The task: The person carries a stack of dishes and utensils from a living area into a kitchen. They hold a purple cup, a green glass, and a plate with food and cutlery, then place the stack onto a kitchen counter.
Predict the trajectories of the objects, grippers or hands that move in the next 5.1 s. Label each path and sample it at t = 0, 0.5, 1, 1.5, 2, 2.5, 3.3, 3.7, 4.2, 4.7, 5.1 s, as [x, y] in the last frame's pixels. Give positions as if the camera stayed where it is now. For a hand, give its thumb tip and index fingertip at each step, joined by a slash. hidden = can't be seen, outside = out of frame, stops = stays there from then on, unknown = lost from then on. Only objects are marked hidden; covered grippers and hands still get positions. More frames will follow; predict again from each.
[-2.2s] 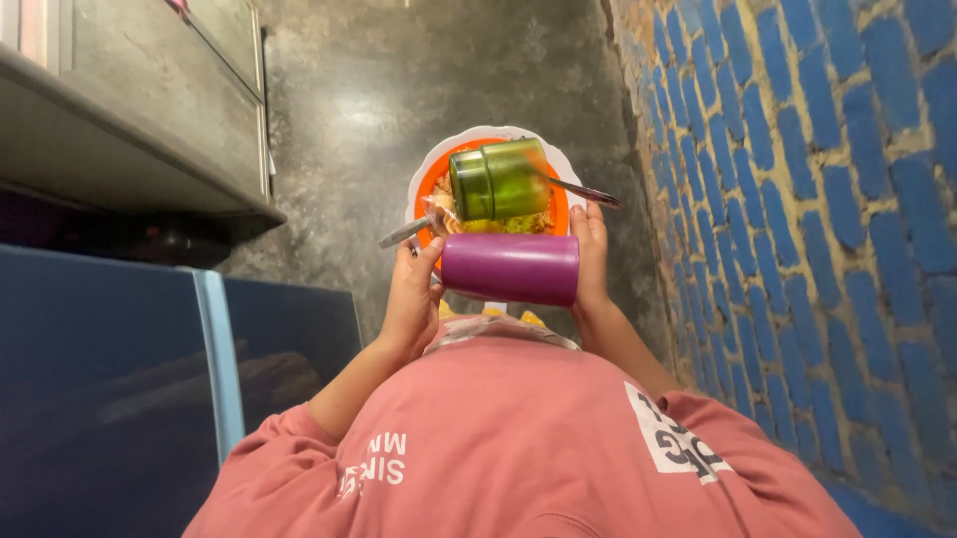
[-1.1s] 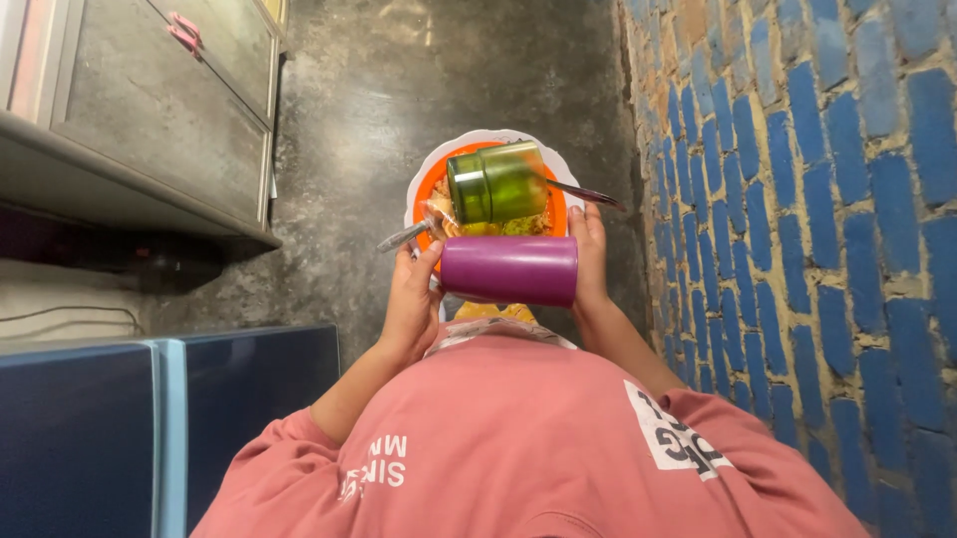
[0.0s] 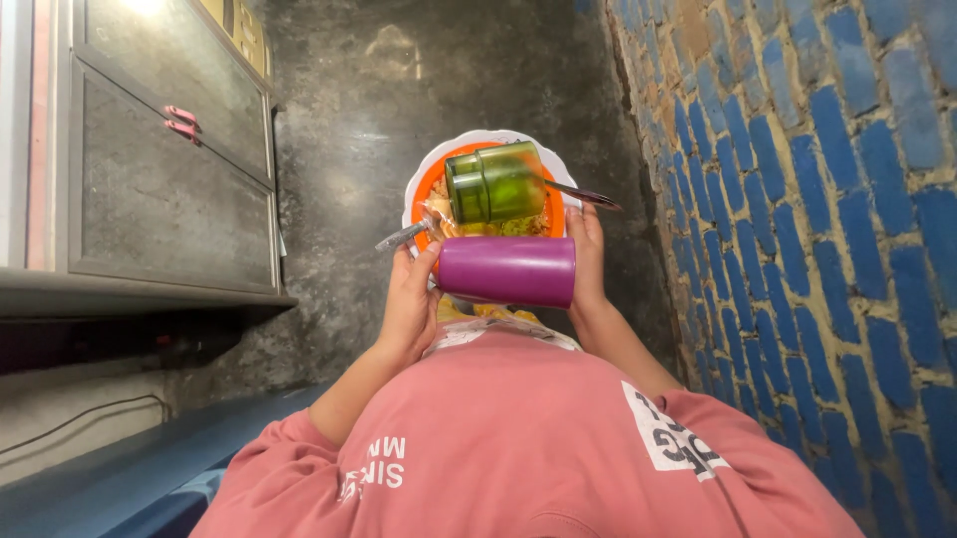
stack of plates with purple cup, green glass and cutlery: [495, 223] [524, 135] [539, 84] [507, 30] outside outside outside outside outside outside outside
left hand: [439, 242]/[425, 227] [472, 149]/[455, 144] [494, 96]/[478, 100] [454, 32]/[443, 42] outside outside outside outside outside outside outside
right hand: [572, 206]/[565, 201] [600, 115]/[592, 115] [611, 62]/[602, 69] [576, 15]/[570, 22] outside outside outside outside outside outside outside

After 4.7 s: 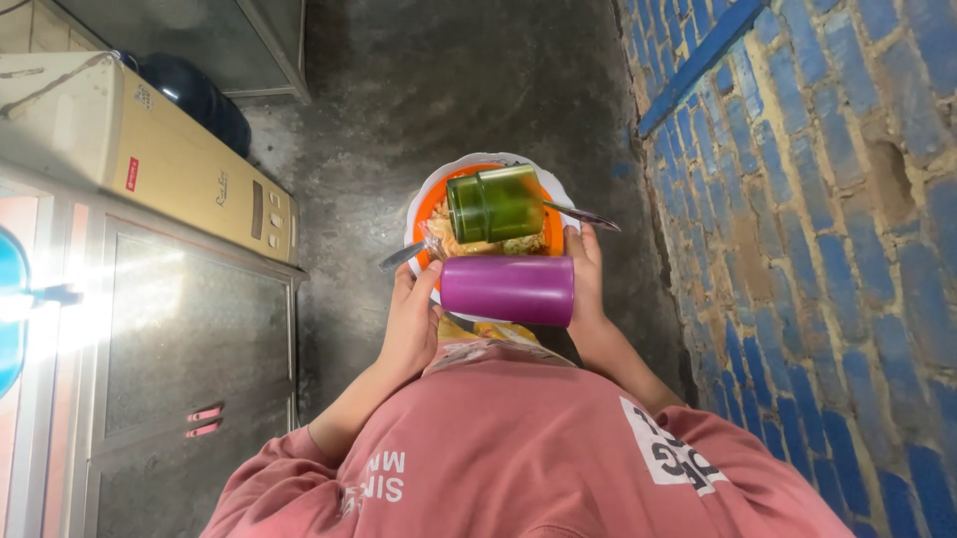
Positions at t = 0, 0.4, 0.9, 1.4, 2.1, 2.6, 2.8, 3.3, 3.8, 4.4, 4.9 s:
stack of plates with purple cup, green glass and cutlery: [496, 241] [508, 160] [527, 98] [512, 57] outside outside outside outside outside outside outside
left hand: [438, 261]/[430, 255] [457, 165]/[446, 169] [483, 101]/[468, 114] [470, 35]/[453, 55] outside outside outside outside outside outside outside
right hand: [573, 231]/[565, 220] [582, 146]/[576, 140] [592, 80]/[585, 72] [581, 54]/[574, 54] outside outside outside outside outside outside outside

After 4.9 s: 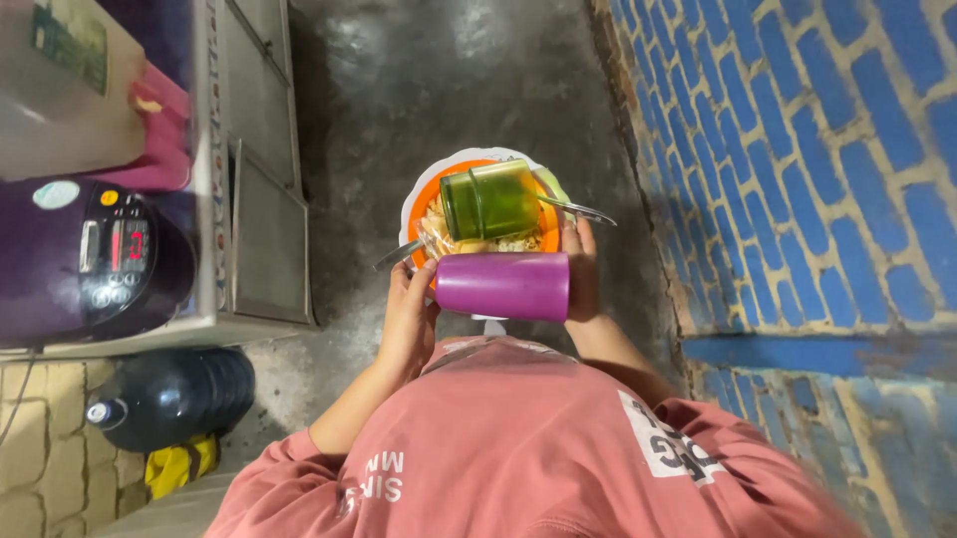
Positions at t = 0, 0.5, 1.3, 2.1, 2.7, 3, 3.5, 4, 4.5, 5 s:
stack of plates with purple cup, green glass and cutlery: [489, 236] [515, 156] [461, 70] outside outside outside outside outside outside outside
left hand: [436, 256]/[422, 249] [470, 171]/[453, 177] [410, 71]/[398, 89] outside/[387, 7] outside outside outside outside outside outside
right hand: [554, 201]/[565, 204] [584, 131]/[581, 131] [529, 50]/[527, 52] outside outside outside outside outside outside outside

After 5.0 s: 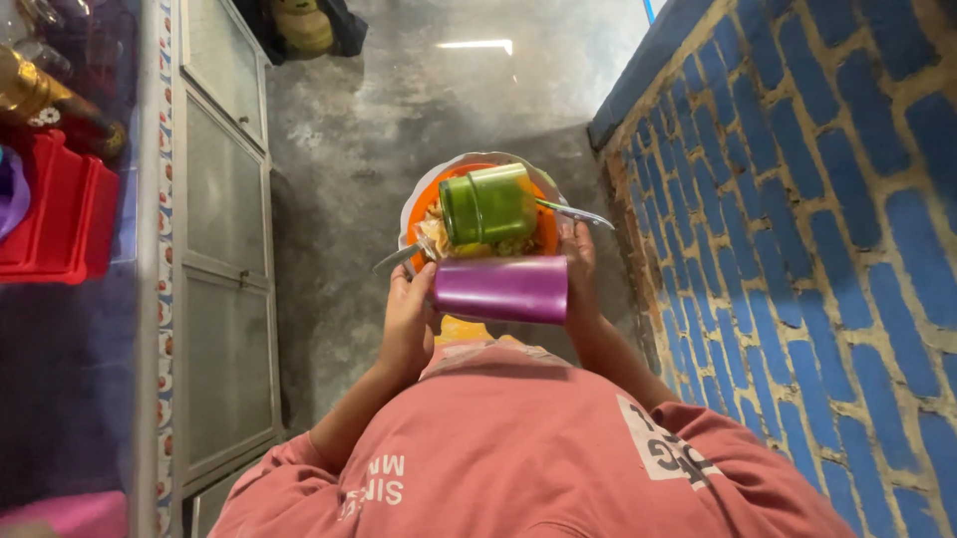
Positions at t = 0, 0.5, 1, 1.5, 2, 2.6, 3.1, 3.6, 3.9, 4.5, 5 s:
stack of plates with purple cup, green glass and cutlery: [489, 239] [461, 182] [411, 130] [393, 101] [404, 37] [412, 4] outside outside outside outside outside
left hand: [431, 266]/[423, 258] [407, 188]/[395, 180] [345, 124]/[345, 123] [320, 98]/[321, 97] [338, 26]/[339, 33] outside outside outside outside outside outside
right hand: [569, 234]/[564, 229] [536, 179]/[555, 183] [479, 134]/[507, 139] [464, 99]/[491, 109] [473, 35]/[486, 39] [484, 17]/[489, 14] outside outside outside outside outside

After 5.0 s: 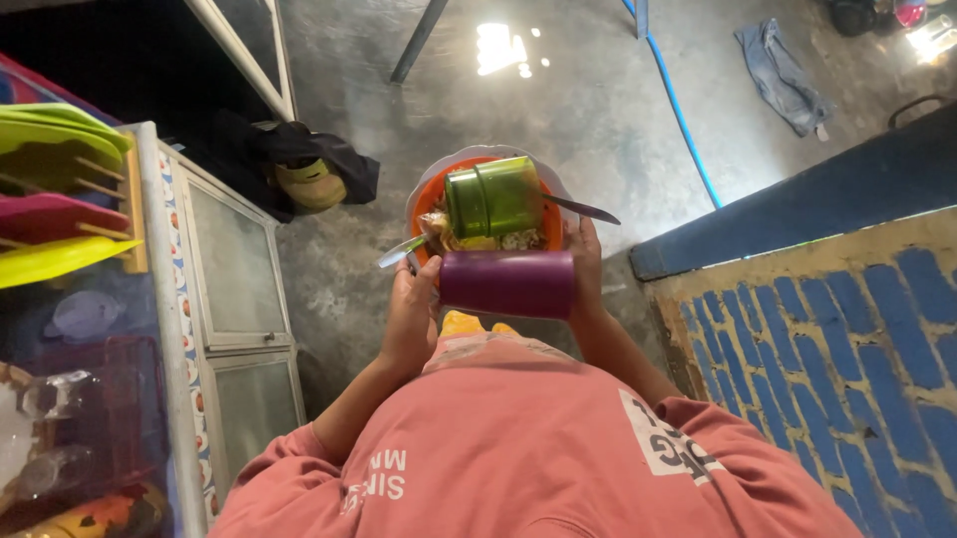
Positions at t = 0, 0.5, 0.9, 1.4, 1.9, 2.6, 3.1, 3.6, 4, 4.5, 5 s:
stack of plates with purple cup, green glass and cutlery: [495, 233] [460, 167] [437, 126] [452, 87] [502, 19] outside outside outside outside outside outside
left hand: [442, 252]/[425, 235] [397, 167]/[391, 157] [373, 117]/[372, 109] [392, 68]/[391, 66] outside/[440, 1] outside outside outside outside outside outside
right hand: [566, 222]/[572, 204] [534, 186]/[546, 175] [507, 149]/[523, 143] [515, 109]/[539, 107] [565, 41]/[584, 46] outside outside outside outside outside outside

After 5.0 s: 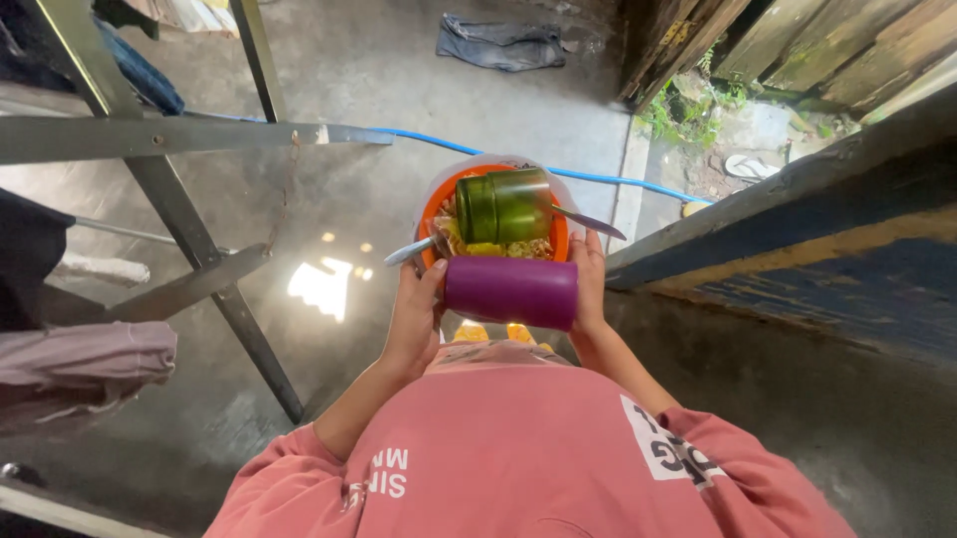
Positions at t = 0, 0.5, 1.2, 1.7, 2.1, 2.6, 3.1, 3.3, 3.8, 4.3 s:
stack of plates with purple cup, green glass and cutlery: [501, 242] [461, 183] [462, 124] [505, 52] [516, 31] outside outside outside outside outside
left hand: [449, 257]/[426, 239] [402, 169]/[381, 162] [406, 101]/[389, 102] [458, 27]/[436, 37] [473, 1]/[453, 13] outside outside outside outside outside
right hand: [577, 243]/[591, 230] [537, 201]/[554, 193] [536, 147]/[552, 147] [573, 55]/[587, 64] [582, 39]/[595, 47] outside/[572, 9] outside outside outside outside

